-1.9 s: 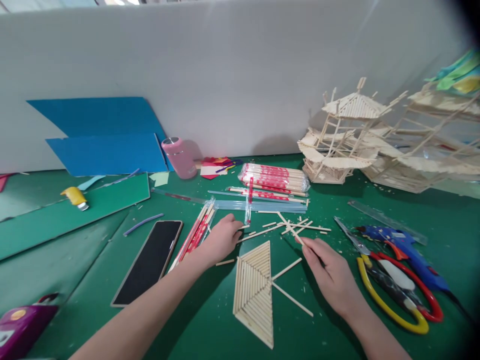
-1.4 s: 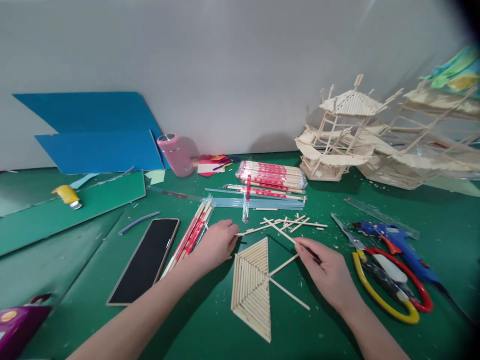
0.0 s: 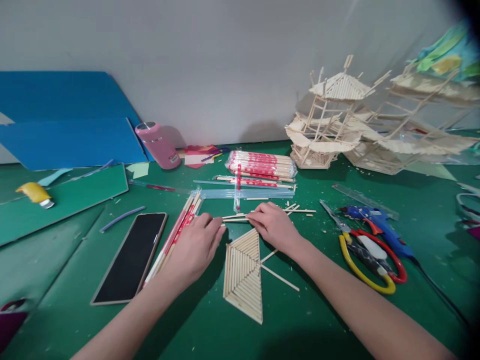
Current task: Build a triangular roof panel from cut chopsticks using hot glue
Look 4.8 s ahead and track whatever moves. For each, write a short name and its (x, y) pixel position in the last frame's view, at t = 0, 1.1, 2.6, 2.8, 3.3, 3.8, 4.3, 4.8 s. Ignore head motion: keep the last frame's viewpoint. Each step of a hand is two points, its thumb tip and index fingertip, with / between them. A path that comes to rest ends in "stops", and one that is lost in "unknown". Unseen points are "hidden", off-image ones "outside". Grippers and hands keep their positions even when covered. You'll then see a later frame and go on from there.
short cut chopstick piece: hidden hidden (244, 251) (253, 262) (262, 266) (282, 245) (276, 264) (272, 269)
left hand: (223, 229)/(224, 226) (217, 232)/(225, 225) (236, 257)/(246, 245) (244, 268)/(253, 255) (247, 276)/(258, 265) (244, 265)/(254, 258) (251, 266)/(260, 258) (253, 269)/(264, 264)
right hand: (249, 221)/(249, 217) (269, 215)/(260, 206) (283, 285)/(287, 293) (285, 287)/(286, 292) (271, 275)/(264, 260) (281, 242)/(274, 242) (279, 264)/(276, 271) (275, 270)/(272, 277)

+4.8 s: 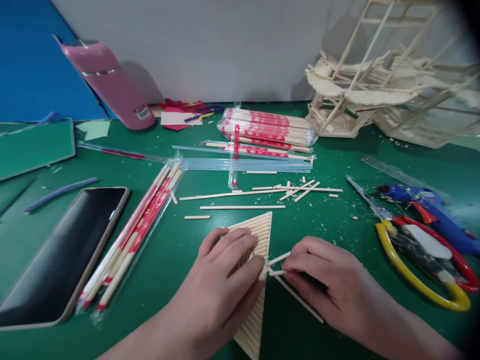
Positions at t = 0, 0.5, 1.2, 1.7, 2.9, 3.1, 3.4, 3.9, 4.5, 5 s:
ribbed chopstick roof panel: (252, 280) (252, 281) (252, 282) (253, 281) (252, 283) (251, 284) (251, 283) (255, 264) (250, 299) (250, 299)
short cut chopstick piece: (283, 272) (282, 270) (282, 270) (282, 270) (281, 271) (281, 271) (284, 272) (295, 276) (319, 264) (256, 230)
left hand: (255, 274)/(271, 266) (256, 274)/(274, 268) (256, 274)/(273, 268) (256, 275)/(273, 269) (257, 275)/(274, 269) (258, 276)/(273, 269) (257, 276)/(274, 268) (274, 283)/(288, 275) (301, 267)/(320, 250) (264, 216)/(279, 238)
right hand: (289, 275)/(284, 284) (288, 274)/(282, 281) (288, 275)/(281, 281) (288, 273)/(280, 279) (285, 274)/(277, 277) (284, 273)/(276, 277) (286, 272)/(279, 276) (291, 279)/(287, 283) (321, 264)/(300, 262) (429, 248)/(419, 234)

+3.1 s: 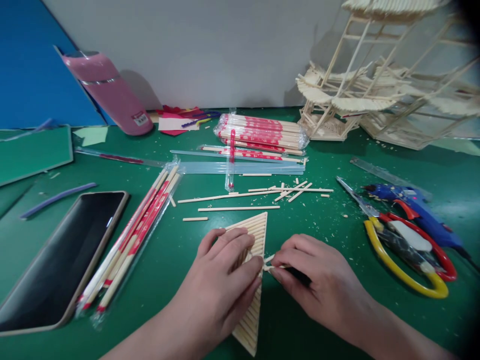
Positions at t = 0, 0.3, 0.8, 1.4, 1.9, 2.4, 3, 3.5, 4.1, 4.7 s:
ribbed chopstick roof panel: (247, 279) (247, 279) (251, 259) (246, 289) (246, 289) (246, 289) (246, 289) (246, 289) (246, 289) (242, 266)
short cut chopstick piece: (276, 268) (279, 268) (288, 270) (308, 256) (250, 226) (237, 192) (270, 217) (264, 212) (221, 210) (251, 286)
red and yellow scissors: (396, 241) (396, 241) (396, 241) (396, 241) (396, 241) (391, 241) (360, 296) (381, 264) (386, 269) (386, 269)
left hand: (254, 273)/(269, 266) (254, 273)/(269, 265) (269, 277)/(281, 269) (292, 259)/(309, 244) (257, 213)/(271, 233) (245, 184)/(255, 194) (280, 221)/(288, 223) (271, 215)/(280, 218) (228, 216)/(236, 212) (247, 281)/(260, 277)
right hand: (279, 269)/(272, 274) (280, 269)/(275, 273) (285, 274)/(281, 278) (309, 256)/(291, 255) (408, 241)/(401, 229) (408, 255)/(404, 237) (352, 318)/(346, 259) (384, 281)/(383, 248) (360, 214)/(356, 218) (275, 271)/(268, 274)

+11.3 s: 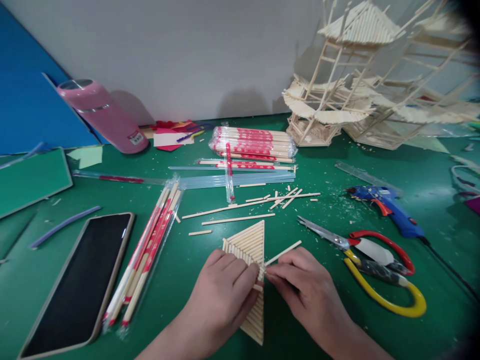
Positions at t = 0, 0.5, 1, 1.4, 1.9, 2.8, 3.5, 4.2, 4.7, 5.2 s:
short cut chopstick piece: (256, 287) (256, 286) (255, 286) (255, 287) (255, 287) (255, 286) (262, 296) (276, 302) (274, 326) (275, 331)
blue hot glue gun: (382, 201) (382, 201) (382, 201) (382, 201) (382, 201) (382, 201) (382, 201) (382, 201) (368, 222) (349, 250)
left hand: (256, 282)/(262, 276) (257, 281)/(263, 275) (256, 281)/(262, 274) (256, 280)/(262, 275) (256, 281)/(263, 276) (256, 282)/(263, 275) (262, 291)/(270, 277) (268, 291)/(268, 295) (268, 309)/(267, 321) (267, 310)/(265, 327)
right hand: (276, 275)/(264, 277) (275, 274)/(265, 273) (275, 273)/(268, 275) (273, 272)/(269, 278) (273, 273)/(270, 279) (274, 272)/(270, 275) (291, 277)/(279, 268) (393, 237)/(392, 228) unknown

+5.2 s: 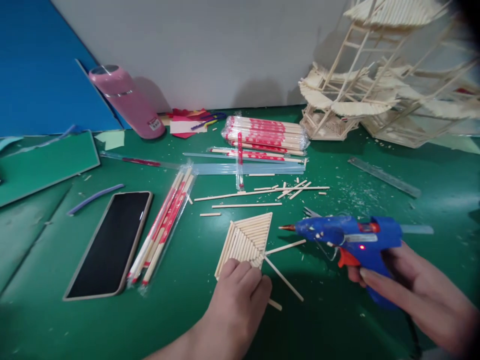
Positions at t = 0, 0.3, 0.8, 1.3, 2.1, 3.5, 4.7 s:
blue hot glue gun: (353, 240) (348, 264) (337, 275) (331, 271) (329, 270) (327, 270) (332, 269)
left hand: (268, 285)/(265, 300) (269, 280)/(269, 293) (268, 283)/(273, 291) stops
right hand: (363, 269)/(351, 250) (350, 301)/(344, 292) (356, 327)/(348, 281) (351, 325)/(348, 278) (348, 323)/(346, 277) (351, 323)/(345, 277) (356, 326)/(360, 284)

